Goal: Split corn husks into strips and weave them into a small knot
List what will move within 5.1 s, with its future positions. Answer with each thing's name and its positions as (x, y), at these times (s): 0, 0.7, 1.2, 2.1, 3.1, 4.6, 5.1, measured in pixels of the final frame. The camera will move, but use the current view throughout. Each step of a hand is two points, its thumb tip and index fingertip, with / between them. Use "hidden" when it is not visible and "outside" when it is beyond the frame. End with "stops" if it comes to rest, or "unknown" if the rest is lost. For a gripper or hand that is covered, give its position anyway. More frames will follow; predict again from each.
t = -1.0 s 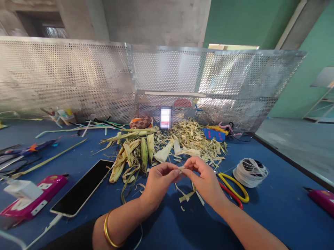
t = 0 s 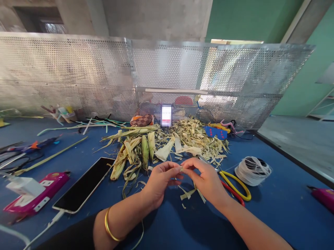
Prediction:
red and yellow handled scissors: (228, 183) (228, 183) (228, 183) (218, 177) (210, 175) (221, 167) (243, 206)
small folded corn husk piece: (181, 167) (184, 169) (181, 169) (192, 157) (182, 149) (187, 149) (192, 151)
left hand: (183, 168)/(180, 170) (188, 171)/(183, 171) (189, 175)/(184, 173) (196, 158)/(191, 160) (184, 150)/(183, 153) (191, 149)/(187, 154) (195, 151)/(190, 155)
right hand: (185, 169)/(183, 171) (186, 167)/(185, 167) (185, 169)/(184, 171) (235, 189)/(221, 173) (201, 175)/(195, 163) (222, 167)/(222, 159) (249, 211)/(242, 200)

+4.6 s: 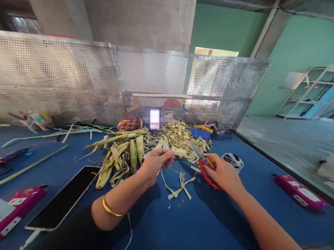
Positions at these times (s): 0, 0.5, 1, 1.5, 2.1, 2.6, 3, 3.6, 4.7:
red and yellow handled scissors: (205, 165) (223, 198) (223, 199) (223, 199) (223, 199) (225, 200) (251, 207) (229, 193) (223, 194)
small folded corn husk piece: (173, 151) (177, 153) (177, 157) (181, 155) (209, 174) (195, 164) (194, 164) (194, 166) (190, 171)
left hand: (176, 151)/(173, 156) (179, 153)/(176, 157) (179, 157)/(176, 159) (184, 155)/(181, 160) (208, 172)/(209, 177) (196, 163)/(194, 167) (196, 164)/(193, 168) (196, 166)/(193, 170) (192, 171)/(188, 173)
right hand: (206, 165)/(206, 158) (228, 202)/(222, 193) (224, 184)/(219, 186) (212, 168)/(210, 171) (206, 201)/(198, 198) (243, 216)/(225, 193) (254, 208)/(243, 206) (222, 191)/(222, 190) (221, 173)/(212, 169)

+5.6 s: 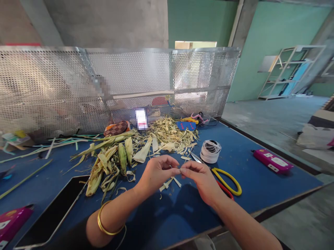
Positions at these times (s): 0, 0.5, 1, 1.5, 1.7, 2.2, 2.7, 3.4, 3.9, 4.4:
small folded corn husk piece: (180, 169) (184, 165) (163, 157) (163, 155) (164, 157) (164, 165) hidden hidden hidden hidden
knotted corn husk strips: (171, 180) (173, 172) (158, 164) (159, 158) (160, 158) (161, 164) (162, 163) (162, 164) (159, 161) (162, 168)
left hand: (181, 171)/(177, 168) (171, 167)/(170, 172) (163, 164)/(163, 166) (163, 159)/(165, 159) (161, 158)/(164, 160) (164, 162)/(166, 167) (164, 161)/(167, 166) (166, 165)/(168, 168) (160, 159)/(161, 163) (165, 173)/(166, 176)
right hand: (181, 169)/(181, 173) (187, 162)/(187, 167) (163, 156)/(165, 160) (164, 153)/(165, 156) (167, 154)/(167, 157) (166, 161)/(168, 165) (166, 161)/(169, 164) (165, 161)/(167, 166) (170, 158)/(162, 163) (165, 165)/(166, 169)

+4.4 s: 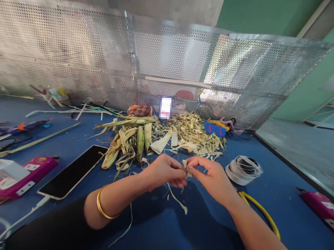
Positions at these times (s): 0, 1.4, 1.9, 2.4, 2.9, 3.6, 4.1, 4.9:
knotted corn husk strips: (186, 169) (184, 166) (185, 164) (184, 167) (181, 165) (183, 167) (184, 170) (183, 166)
left hand: (187, 176)/(188, 181) (190, 167)/(184, 166) (191, 165)/(184, 163) (189, 167)/(183, 165) (186, 163)/(182, 163) (188, 168)/(186, 169) (189, 172)/(187, 172) (187, 168)/(184, 166)
right hand: (189, 167)/(189, 172) (187, 160)/(189, 158) (188, 159)/(190, 158) (188, 162)/(186, 158) (186, 165)/(183, 165) (187, 162)/(190, 174) (187, 159)/(191, 179) (188, 163)/(186, 168)

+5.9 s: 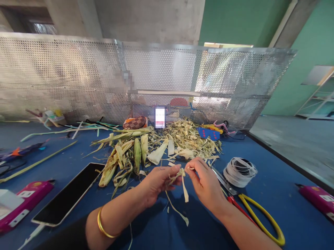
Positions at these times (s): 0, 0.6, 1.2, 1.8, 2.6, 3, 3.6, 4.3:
knotted corn husk strips: (182, 172) (180, 173) (180, 174) (181, 176) (180, 177) (179, 177) (176, 179) (173, 178)
short piece of thin wire: hidden hidden hidden hidden hidden hidden (204, 177) (196, 180)
left hand: (181, 165)/(181, 174) (182, 172)/(180, 174) (184, 174)/(181, 176) (186, 179)/(185, 181) (185, 177)/(182, 183) (182, 175)/(180, 182) (181, 176)/(177, 180) (178, 174)/(176, 178)
right hand: (189, 169)/(187, 174) (185, 171)/(183, 174) (184, 172)/(184, 176) (185, 171)/(188, 179) (182, 169)/(189, 180) (196, 162)/(198, 172) (213, 183)/(210, 183) (197, 179)/(200, 183)

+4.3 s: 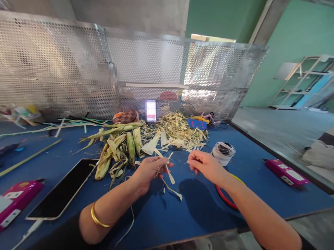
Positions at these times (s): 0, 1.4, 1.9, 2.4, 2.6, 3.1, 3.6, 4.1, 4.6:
knotted corn husk strips: (167, 163) (165, 163) (173, 173) (165, 160) (167, 164) (170, 168) (170, 163) (165, 164) (173, 171)
short piece of thin wire: (187, 163) (173, 163) (174, 167) (167, 159) (168, 162) (172, 164) (173, 163) (167, 163) (174, 167)
left hand: (171, 159)/(170, 164) (169, 159)/(167, 165) (180, 172)/(177, 176) (166, 159)/(165, 164) (170, 164)/(169, 169) (175, 169)/(173, 169) (175, 164)/(173, 166) (166, 166)/(165, 169) (177, 173)/(174, 172)
right hand: (188, 162)/(190, 165) (177, 164)/(179, 168) (175, 160)/(175, 165) (172, 164)/(169, 169) (174, 163)/(170, 167) (173, 160)/(174, 164) (169, 165)/(173, 168) (170, 165)/(169, 171) (173, 160)/(173, 164)

